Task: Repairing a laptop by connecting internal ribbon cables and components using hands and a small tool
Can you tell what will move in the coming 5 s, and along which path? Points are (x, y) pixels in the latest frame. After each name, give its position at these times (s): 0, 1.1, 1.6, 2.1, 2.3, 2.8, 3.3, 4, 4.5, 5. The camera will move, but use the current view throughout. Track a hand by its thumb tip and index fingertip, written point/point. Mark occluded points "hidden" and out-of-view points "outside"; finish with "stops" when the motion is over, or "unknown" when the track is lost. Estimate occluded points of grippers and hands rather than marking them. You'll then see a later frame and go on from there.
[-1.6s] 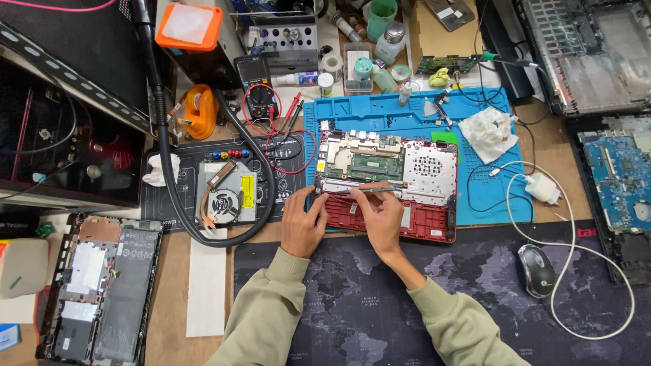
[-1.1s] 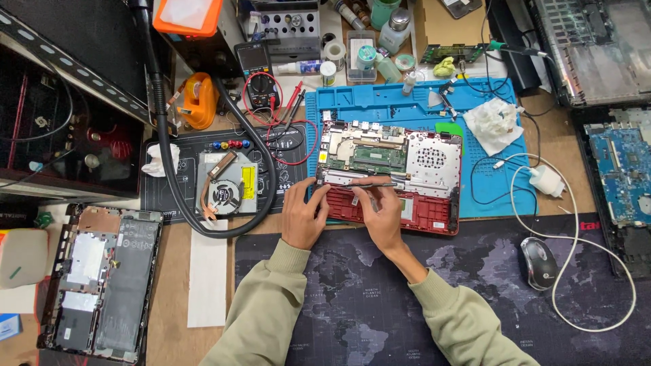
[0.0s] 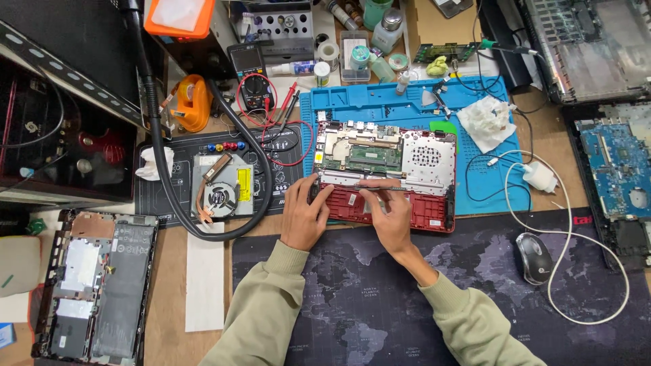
thin metal tweezers: (374, 188) (375, 191) (376, 188) (385, 189) (385, 189) (386, 177) (385, 189) (398, 190) (402, 189) (397, 194)
left hand: (321, 200)/(331, 188) (321, 201)/(331, 189) (330, 202)/(340, 191) (340, 196)/(344, 191) (341, 199)/(347, 192) (341, 198)/(348, 192) (350, 204)/(359, 195) (348, 204)/(361, 189) stops
right hand: (363, 190)/(365, 184) (367, 192)/(368, 188) (367, 189)/(369, 187) (375, 190)/(377, 187) (377, 190)/(380, 188) (376, 180)/(382, 175) (378, 191)/(376, 187) (389, 192)/(390, 188) (394, 190)/(394, 186) (397, 209)/(395, 201)

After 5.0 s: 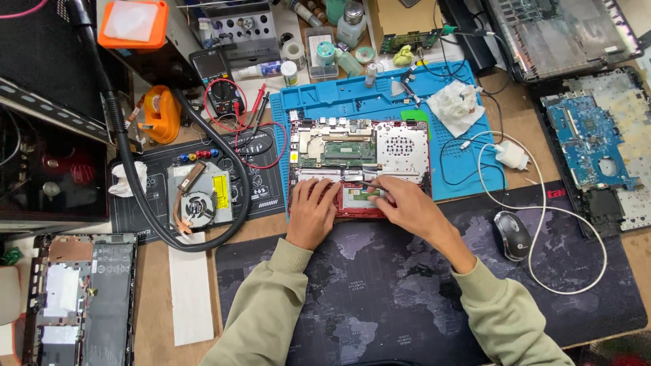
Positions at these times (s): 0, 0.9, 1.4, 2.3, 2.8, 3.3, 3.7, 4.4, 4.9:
thin metal tweezers: (374, 185) (374, 187) (390, 181) (391, 177) (374, 173) (373, 179) (386, 174) (395, 181) (389, 182)
left hand: (329, 199)/(339, 185) (328, 200)/(338, 189) (328, 200)/(337, 189) (343, 199)/(351, 189) (331, 193)/(338, 185) (332, 193)/(338, 186) (339, 199)/(345, 188) (351, 201)/(357, 189) (356, 200)/(360, 185)
right hand: (375, 200)/(373, 192) (370, 196)/(370, 193) (384, 188)/(386, 187) (404, 185)/(393, 172) (385, 178)/(370, 176) (381, 183)/(363, 183) (392, 181)/(385, 173) (402, 184)/(398, 181) (396, 182)/(391, 182)

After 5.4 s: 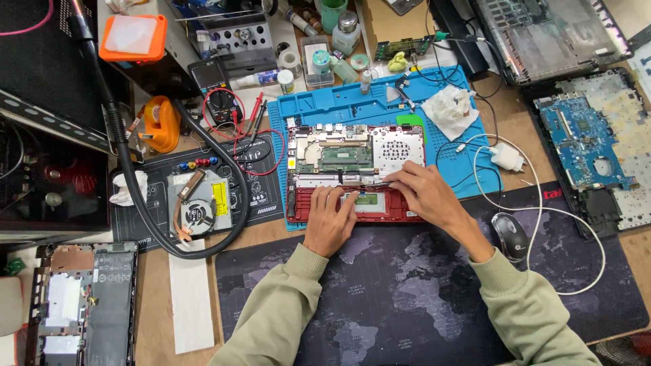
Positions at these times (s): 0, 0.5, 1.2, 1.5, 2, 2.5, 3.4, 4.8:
thin metal tweezers: (384, 183) (384, 180) (392, 152) (422, 140) (417, 163) (386, 172) (382, 187) (381, 186)
short white ribbon cable: (351, 179) (352, 176) (348, 148) stops
left hand: (351, 206)/(356, 194) (350, 206)/(355, 195) (345, 204)/(350, 194) (342, 203)/(347, 194) (341, 200)/(345, 191) (328, 196)/(332, 189) (333, 197)/(337, 187) (324, 196)/(330, 185)
right hand: (392, 182)/(387, 182) (392, 181)/(387, 180) (395, 158)/(388, 149) (425, 155)/(425, 127) (411, 167)/(405, 163) (373, 180)/(369, 168) (365, 190)/(368, 184) (363, 187)/(366, 183)

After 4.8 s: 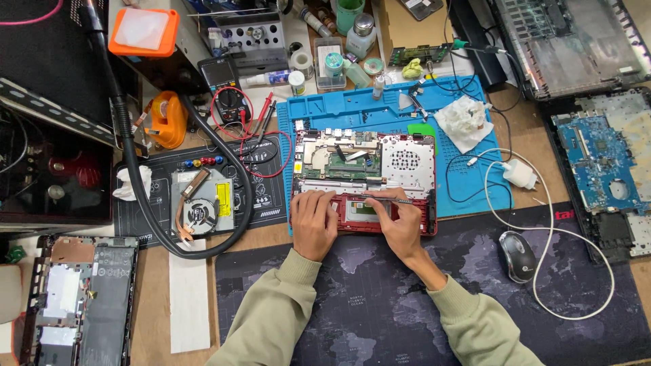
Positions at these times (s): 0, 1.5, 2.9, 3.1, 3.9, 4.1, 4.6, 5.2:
thin metal tweezers: (387, 199) (393, 192) (413, 198) (412, 199) (414, 199) (413, 200) (418, 195) (417, 193)
left hand: (328, 204)/(335, 194) (338, 209)/(349, 196) (366, 214)/(371, 198) stops
right hand: (368, 199)/(371, 195) (380, 193)/(383, 190) (402, 199)/(404, 196) (401, 200)/(405, 197) (402, 200)/(405, 198) (400, 201)/(404, 199) (404, 197)/(406, 195) (402, 196)/(405, 194)

